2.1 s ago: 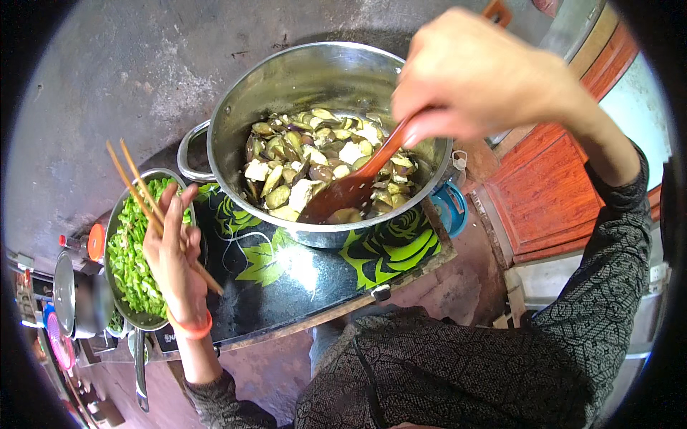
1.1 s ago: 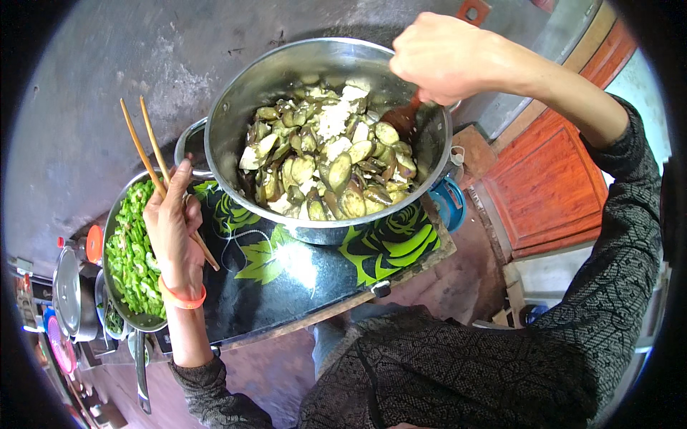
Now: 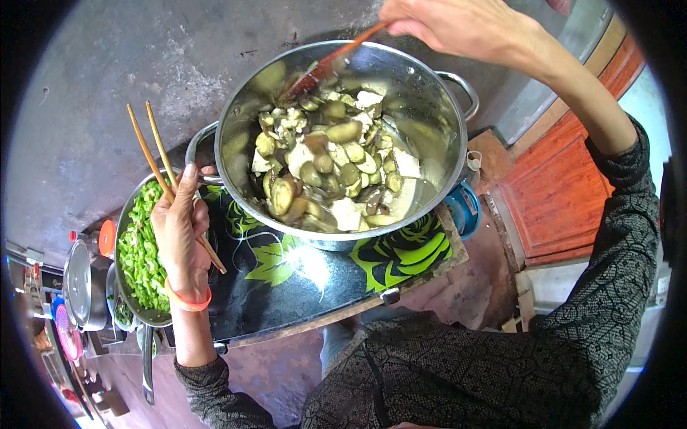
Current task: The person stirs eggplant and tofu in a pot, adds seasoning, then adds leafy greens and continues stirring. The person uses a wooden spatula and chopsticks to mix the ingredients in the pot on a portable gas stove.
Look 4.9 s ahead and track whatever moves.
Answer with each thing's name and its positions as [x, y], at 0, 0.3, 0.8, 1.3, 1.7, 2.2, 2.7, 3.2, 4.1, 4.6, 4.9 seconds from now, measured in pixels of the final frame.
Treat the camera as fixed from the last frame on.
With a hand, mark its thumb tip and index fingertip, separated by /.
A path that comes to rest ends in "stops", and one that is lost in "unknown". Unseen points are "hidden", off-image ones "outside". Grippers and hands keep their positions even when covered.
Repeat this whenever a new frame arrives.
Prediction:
wooden spatula: [343, 50] [280, 73] [335, 107] [339, 81] [412, 127] [367, 56] [449, 72] [407, 153] [273, 73] [352, 46] [358, 57]
pair of wooden chopsticks: [176, 193] [174, 190] [173, 193] [177, 194] [172, 193] [175, 191] [177, 192] [178, 193] [169, 199] [175, 196] [169, 213]
left hand: [187, 165]/[202, 170] [190, 166]/[195, 162] [192, 166]/[188, 159] [200, 169]/[192, 161] [192, 168]/[185, 159] [192, 167]/[190, 160] [197, 164]/[191, 159] [197, 166]/[193, 159] [195, 171]/[185, 165] [194, 167]/[187, 165] [187, 181]/[178, 178]
right hand: [409, 31]/[420, 23] [289, 61]/[294, 52] [342, 92]/[346, 73] [349, 69]/[359, 64] [428, 103]/[443, 84] [396, 38]/[417, 29] [426, 106]/[429, 97] [414, 152]/[432, 140] [282, 98]/[282, 93] [374, 32]/[387, 29] [350, 69]/[358, 72]

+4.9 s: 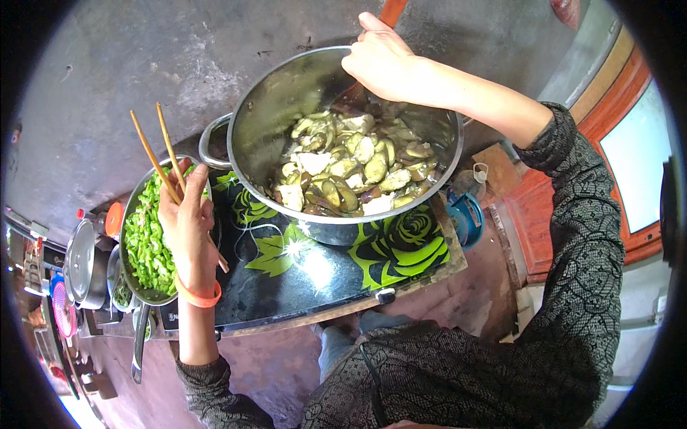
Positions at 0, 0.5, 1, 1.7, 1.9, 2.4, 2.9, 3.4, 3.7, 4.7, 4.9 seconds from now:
wooden spatula: [367, 62] [400, 69] [391, 113] [389, 132] stops
pair of wooden chopsticks: [179, 193] [166, 247] [191, 293] [156, 418] outside outside outside [160, 404] [122, 378] [108, 376] [154, 334]
clear plastic seasoning jar: hidden hidden hidden [145, 239] [145, 239] [145, 239] [145, 239] [128, 235] [81, 314] [109, 389] [153, 370]
orange jar lid: hidden hidden hidden [133, 232] [133, 232] [133, 232] [133, 232] [122, 220] [72, 294] [99, 401] [149, 398]
left hand: [199, 165]/[191, 162] [182, 227]/[177, 217] [215, 298]/[219, 289] [159, 409]/[168, 408] [170, 426]/[176, 423] outside [181, 420]/[186, 417] [159, 396]/[163, 392] [121, 372]/[116, 359] [113, 390]/[123, 367] [128, 347]/[153, 319]
right hand: [359, 73]/[366, 76] [392, 71]/[397, 75] [410, 89]/[397, 76] [204, 355]/[178, 352] [129, 349]/[115, 346] [73, 242]/[71, 232] [130, 226]/[126, 205] [135, 233]/[127, 204] [84, 304]/[78, 269] [121, 409]/[75, 353] [197, 402]/[103, 363]

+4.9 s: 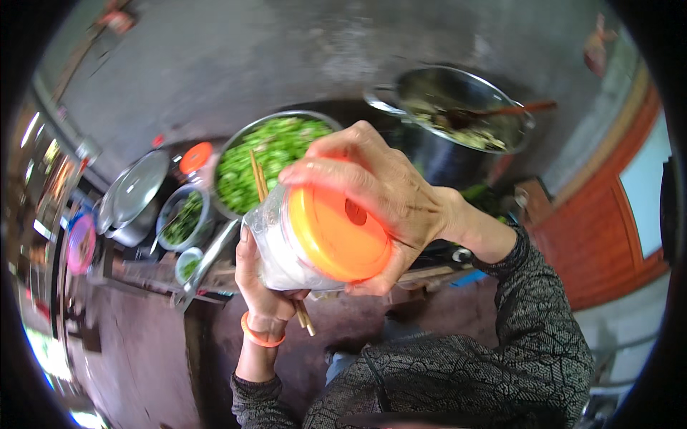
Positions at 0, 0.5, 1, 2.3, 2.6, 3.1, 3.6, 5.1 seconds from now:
pair of wooden chopsticks: [274, 231] [371, 156] [358, 143] [405, 146] [394, 148] [382, 170] [391, 182] [141, 235]
clear plastic seasoning jar: [301, 238] [401, 236] [399, 195] [457, 120] [439, 108] [408, 98] [414, 108] [124, 210]
orange jar lid: [339, 228] [472, 157] [415, 152] [465, 133] [441, 124] [421, 119] [425, 127] [107, 188]
small white plastic spoon: hidden [399, 260] hidden hidden [473, 74] [459, 73] [486, 66] hidden
left hand: [231, 237]/[275, 218] [343, 198]/[380, 187] [337, 194]/[359, 172] [406, 105]/[418, 128] [379, 98]/[400, 116] [343, 91]/[371, 111] [352, 101]/[377, 121] [107, 233]/[138, 210]
right hand: [352, 274]/[300, 171] [489, 157]/[449, 156] [460, 213]/[441, 209] [462, 93]/[453, 97] [496, 60]/[483, 62] [470, 60]/[465, 64] [502, 47]/[494, 50] [139, 203]/[105, 146]

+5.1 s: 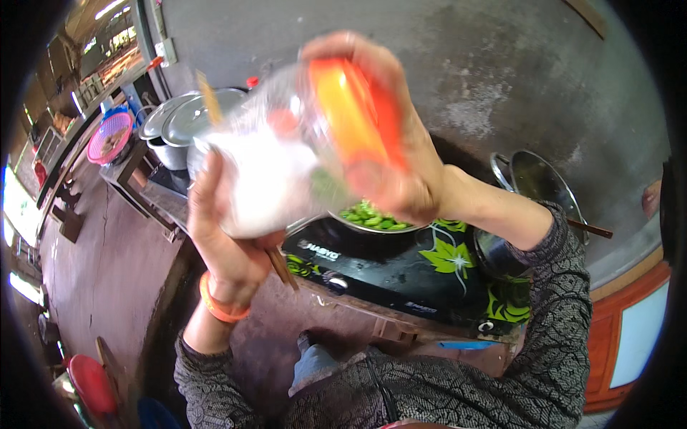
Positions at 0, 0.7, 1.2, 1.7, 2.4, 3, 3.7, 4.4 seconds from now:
wooden spatula: [584, 227] [584, 227] [584, 227] [584, 227] [584, 227] [561, 218] [561, 242] [558, 176]
pair of wooden chopsticks: [245, 182] [179, 185] [193, 233] [207, 238] [172, 198] [404, 235] [446, 254] [432, 265]
clear plastic seasoning jar: [288, 152] [255, 131] [292, 146] [294, 164] [294, 164] hidden hidden hidden
orange jar lid: [357, 123] [259, 113] [303, 130] [294, 151] [294, 151] hidden hidden hidden
left hand: [197, 155]/[250, 149] [190, 169]/[186, 166] [201, 229]/[212, 230] [215, 239]/[227, 242] [210, 228]/[225, 236] [418, 247]/[416, 262] [456, 258]/[455, 273] [446, 274]/[443, 284]
right hand: [339, 164]/[309, 51] [249, 124]/[258, 100] [289, 138]/[299, 120] [295, 147]/[308, 144] [485, 103]/[486, 89] [572, 227]/[573, 218] [575, 244]/[572, 239] [570, 180]/[573, 178]

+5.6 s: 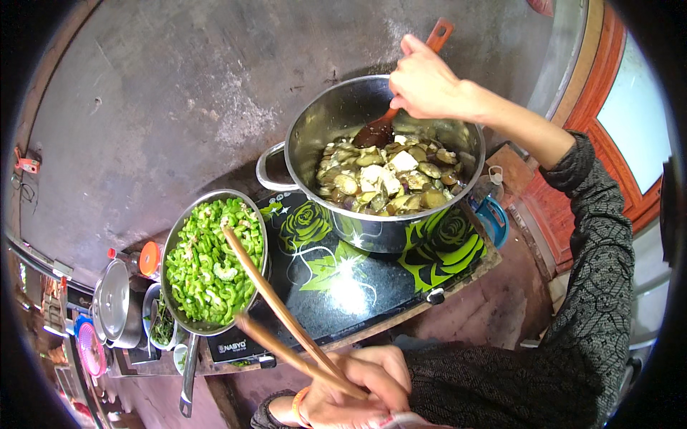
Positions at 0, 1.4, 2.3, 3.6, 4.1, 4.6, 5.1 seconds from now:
wooden spatula: [395, 109] [323, 121] [460, 132] [329, 111] [368, 113] [355, 115] [421, 174]
pair of wooden chopsticks: [301, 349] [250, 218] [250, 210] [245, 220] [230, 259] [202, 329] [217, 321]
left hand: [377, 411]/[386, 401] [266, 192]/[268, 195] [268, 187]/[275, 186] [256, 191]/[262, 189] [239, 233]/[245, 225] [219, 312]/[226, 292] [231, 305]/[244, 287]
right hand: [397, 102]/[411, 95] [326, 126]/[329, 111] [460, 140]/[464, 119] [346, 92]/[347, 91] [383, 103]/[386, 87] [358, 108]/[360, 100] [427, 170]/[429, 157]

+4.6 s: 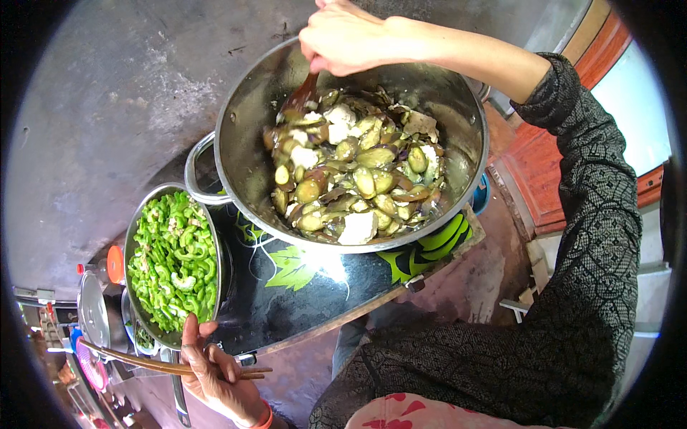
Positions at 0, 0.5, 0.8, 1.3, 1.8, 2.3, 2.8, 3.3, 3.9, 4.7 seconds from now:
wooden spatula: [312, 77] [400, 159] [381, 76] [452, 81] [428, 131] [280, 70] [370, 78] [362, 68] [370, 112] [448, 128]
pair of wooden chopsticks: [172, 367] [184, 352] [184, 357] [192, 346] [198, 341] [201, 350] [207, 358] [212, 369] [212, 357] [220, 352]
left hand: [182, 347]/[186, 316] [193, 334]/[202, 306] [195, 339]/[206, 314] [203, 330]/[216, 307] [207, 323]/[222, 303] [210, 332]/[223, 311] [216, 340]/[228, 317] [221, 353]/[235, 329] [222, 340]/[235, 319] [234, 335]/[247, 315]
right hand: [317, 68]/[319, 57] [410, 158]/[412, 139] [394, 62]/[409, 53] [437, 94]/[443, 79] [434, 136]/[447, 115] [297, 54]/[296, 45] [371, 65]/[376, 62] [374, 55]/[375, 58] [396, 99]/[398, 99] [459, 123]/[463, 103]

